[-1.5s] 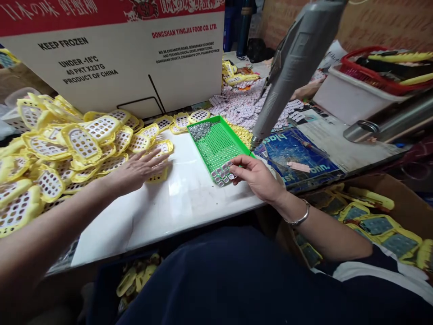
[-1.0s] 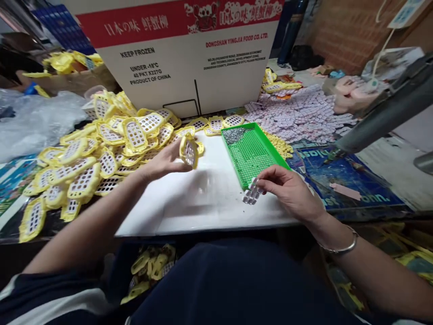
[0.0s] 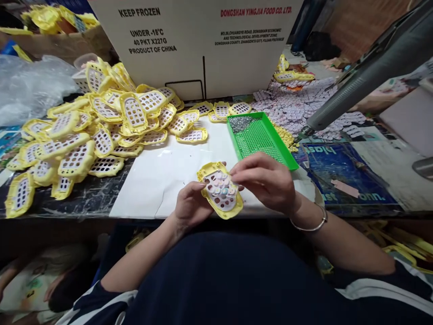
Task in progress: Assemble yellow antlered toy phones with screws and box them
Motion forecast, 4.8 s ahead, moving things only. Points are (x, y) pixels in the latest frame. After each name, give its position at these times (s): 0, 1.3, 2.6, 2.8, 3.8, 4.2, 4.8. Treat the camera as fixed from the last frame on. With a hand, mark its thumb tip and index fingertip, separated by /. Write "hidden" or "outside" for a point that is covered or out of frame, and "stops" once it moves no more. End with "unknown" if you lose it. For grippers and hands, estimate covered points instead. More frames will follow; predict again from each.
yellow toy phone front shell: (220, 190) (212, 179) (213, 182) (214, 183) (213, 183) (213, 182) (212, 179)
white button keypad sheet: (222, 185) (218, 179) (215, 182) (214, 183) (213, 181) stops
left hand: (207, 182)/(224, 164) (216, 192)/(212, 152) (208, 169)/(217, 159) (208, 170)/(217, 160) (210, 171)/(223, 162) (206, 166)/(221, 161) (211, 170)/(223, 166)
right hand: (236, 177)/(229, 179) (231, 177)/(228, 171) (220, 181)/(218, 180) (220, 187)/(215, 182) (217, 197)/(212, 192) (214, 223)/(211, 188) (210, 212)/(210, 186)

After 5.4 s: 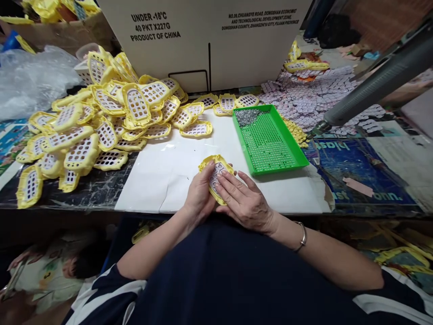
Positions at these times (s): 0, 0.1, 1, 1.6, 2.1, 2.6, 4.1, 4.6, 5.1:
yellow toy phone front shell: (216, 175) (217, 176) (222, 175) (225, 176) (227, 174) (230, 177) hidden hidden (220, 175)
white button keypad sheet: (217, 175) (217, 176) (221, 173) (224, 174) (226, 172) (229, 176) hidden hidden (219, 173)
small yellow button strip: hidden hidden hidden hidden (316, 160) (238, 190) hidden hidden (225, 188)
yellow antlered back shell: hidden hidden hidden hidden hidden hidden hidden (418, 255) (352, 233)
left hand: (215, 162)/(223, 163) (213, 162)/(223, 162) (198, 155)/(222, 153) (212, 152)/(226, 156) (207, 154)/(232, 154) (212, 155)/(240, 156) unknown
right hand: (215, 208)/(214, 185) (214, 207)/(213, 184) (287, 181)/(277, 157) (309, 148)/(308, 150) (318, 161)/(313, 161) (245, 193)/(239, 190) (370, 231)/(376, 233) (421, 247)/(418, 249) unknown

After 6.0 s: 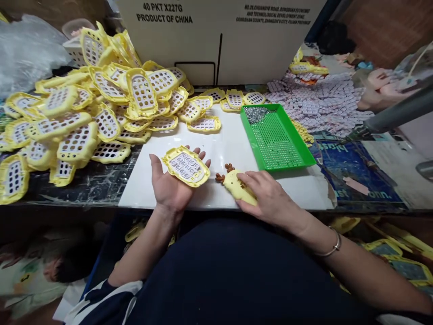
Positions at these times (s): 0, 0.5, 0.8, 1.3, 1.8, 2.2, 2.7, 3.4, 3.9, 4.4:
yellow toy phone front shell: (186, 167) (209, 175) (208, 175) (207, 176) hidden hidden hidden hidden hidden hidden
yellow antlered back shell: (238, 187) (218, 166) (216, 166) (214, 167) (225, 182) (231, 210) (236, 215) (235, 214) (227, 211) (238, 203)
left hand: (150, 153)/(187, 144) (189, 156)/(220, 146) (189, 157)/(218, 147) (190, 153)/(219, 150) (223, 166)/(219, 159) (230, 193)/(236, 188) (235, 200)/(241, 199) (231, 205)/(235, 193) (219, 199)/(219, 190) (239, 208)/(235, 196)
right hand: (238, 198)/(238, 175) (214, 177)/(215, 149) (210, 177)/(212, 151) (209, 182)/(209, 153) (223, 162)/(222, 162) (232, 190)/(233, 193) (239, 194)/(241, 201) (237, 200)/(240, 203) (229, 207)/(230, 204) (245, 208)/(245, 204)

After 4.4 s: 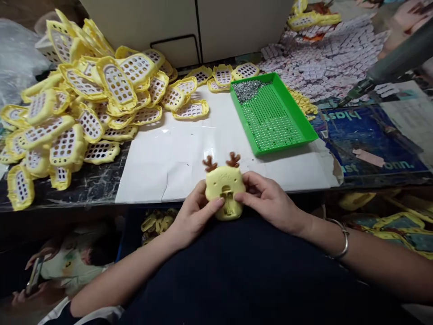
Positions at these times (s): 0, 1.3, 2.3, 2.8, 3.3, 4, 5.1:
yellow toy phone front shell: hidden (223, 168) (214, 176) (225, 168) (229, 156) (252, 222) hidden
white button keypad sheet: hidden hidden hidden (225, 167) (230, 160) (250, 215) hidden
yellow antlered back shell: (225, 191) (225, 163) (215, 172) (235, 145) (227, 144) (256, 232) (229, 158)
gray electric screwdriver: (399, 61) (399, 61) (399, 61) (399, 61) (386, 22) outside outside
left hand: (223, 197)/(223, 184) (215, 176)/(220, 167) (210, 181)/(214, 170) (214, 159)/(223, 153) (223, 160)/(218, 144) (253, 268)/(270, 206) (235, 138)/(229, 137)
right hand: (232, 195)/(234, 192) (226, 172)/(224, 164) (223, 174)/(218, 167) (244, 170)/(238, 181) unknown

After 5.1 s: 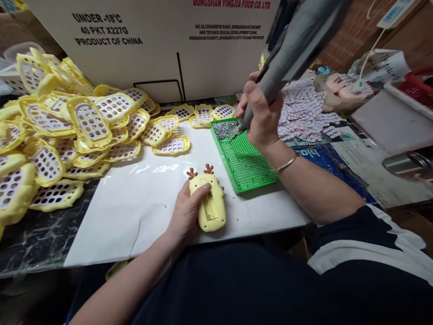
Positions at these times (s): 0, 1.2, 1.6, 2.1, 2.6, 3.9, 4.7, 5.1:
yellow antlered back shell: (208, 201) (209, 205) (216, 198) (214, 202) (215, 201) (217, 205) (210, 198) (199, 186)
gray electric screwdriver: (288, 56) (276, 93) (276, 82) (276, 66) (268, 77) (268, 108) (265, 77) (298, 53)
left hand: (214, 182)/(209, 177) (216, 184)/(209, 178) (218, 178)/(212, 172) (216, 183)/(216, 179) (216, 184)/(215, 178) (224, 188)/(218, 180) (213, 194)/(224, 186) (196, 176)/(205, 170)
right hand: (249, 76)/(252, 80) (207, 157)/(209, 144) (216, 146)/(215, 118) (235, 86)/(241, 85) (232, 94)/(237, 94) (207, 165)/(205, 150) (231, 97)/(236, 93) (254, 73)/(255, 77)

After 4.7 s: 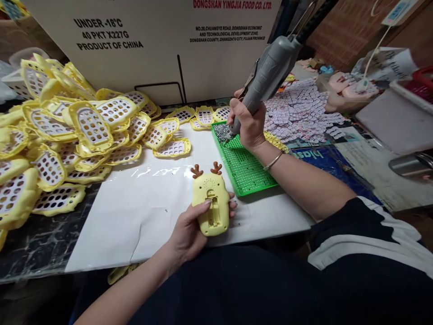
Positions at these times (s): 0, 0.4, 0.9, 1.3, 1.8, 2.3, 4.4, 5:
yellow antlered back shell: (211, 203) (200, 190) (198, 190) (198, 190) (200, 192) (202, 192) hidden (200, 190)
gray electric screwdriver: (265, 79) (301, 56) (314, 169) (289, 171) (283, 145) (275, 72) hidden hidden
left hand: (214, 199)/(225, 191) (197, 180)/(205, 174) (192, 179)/(201, 168) (191, 180)/(200, 168) (195, 180)/(202, 171) (196, 182)/(206, 174) unknown
right hand: (231, 101)/(236, 96) (254, 78)/(255, 80) (264, 185)/(255, 152) (244, 189)/(243, 157) (208, 205)/(212, 181) (239, 87)/(242, 91) unknown

